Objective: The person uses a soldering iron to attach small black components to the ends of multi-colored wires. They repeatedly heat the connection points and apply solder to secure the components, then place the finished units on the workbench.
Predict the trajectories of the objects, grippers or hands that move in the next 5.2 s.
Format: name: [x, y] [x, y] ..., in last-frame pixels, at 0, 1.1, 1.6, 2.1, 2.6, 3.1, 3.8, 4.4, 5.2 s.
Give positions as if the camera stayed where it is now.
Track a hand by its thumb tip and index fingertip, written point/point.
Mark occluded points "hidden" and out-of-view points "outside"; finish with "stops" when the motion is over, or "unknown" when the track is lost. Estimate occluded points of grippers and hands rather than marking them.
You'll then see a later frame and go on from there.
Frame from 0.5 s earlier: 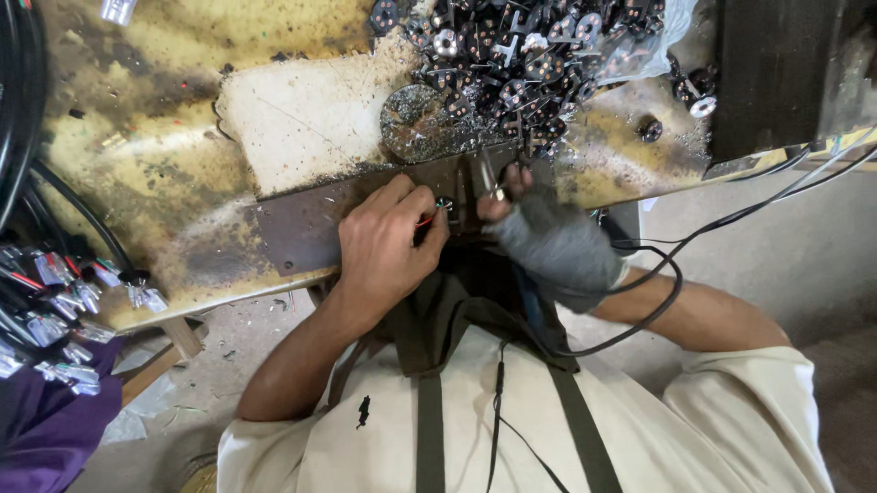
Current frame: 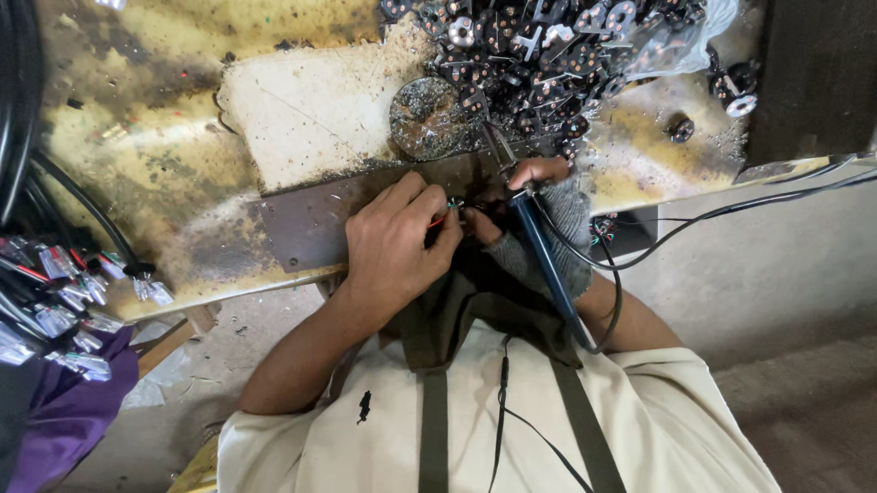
blue-handled soldering iron: [532, 230] [525, 235] [509, 244] [527, 246] [561, 229] [552, 221] [543, 227] [549, 229] [542, 235]
black cable with red and green wires: [436, 222] [360, 174] hidden hidden hidden hidden hidden hidden hidden
black cable with red and green wires: hidden hidden hidden hidden [472, 233] [471, 230] [445, 218] [441, 226] [435, 219]
left hand: [451, 213]/[433, 216] [344, 203]/[336, 182] [47, 210]/outside unknown
right hand: [475, 215]/[523, 183] [468, 202]/[505, 180] [454, 213]/[486, 201] [476, 221]/[505, 204] [485, 218]/[543, 185] [485, 217]/[530, 178] [473, 219]/[517, 186] [474, 222]/[507, 207] [472, 210]/[482, 211]

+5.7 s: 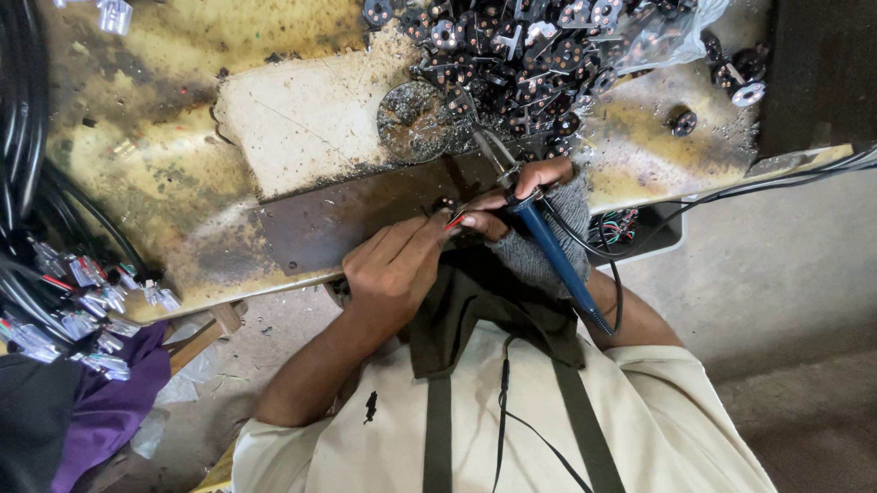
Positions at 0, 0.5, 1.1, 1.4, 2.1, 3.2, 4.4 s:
blue-handled soldering iron: [543, 237] [550, 239] [502, 256] [515, 255] [557, 286] [562, 299] [532, 239]
black cable with red and green wires: [451, 225] [452, 238] [404, 150] [427, 222] stops
small round black component: [444, 205] [444, 205] [448, 212] [462, 213] [457, 217] stops
left hand: [433, 230]/[438, 213] [447, 235]/[443, 225] [415, 156]/[402, 159] [442, 220]/[432, 219] [447, 222]/[432, 225] stops
right hand: [466, 219]/[474, 220] [468, 216]/[474, 217] [471, 223]/[478, 228] [468, 235]/[493, 213] [506, 247]/[523, 237] [510, 249]/[522, 248] [475, 216]/[510, 195]

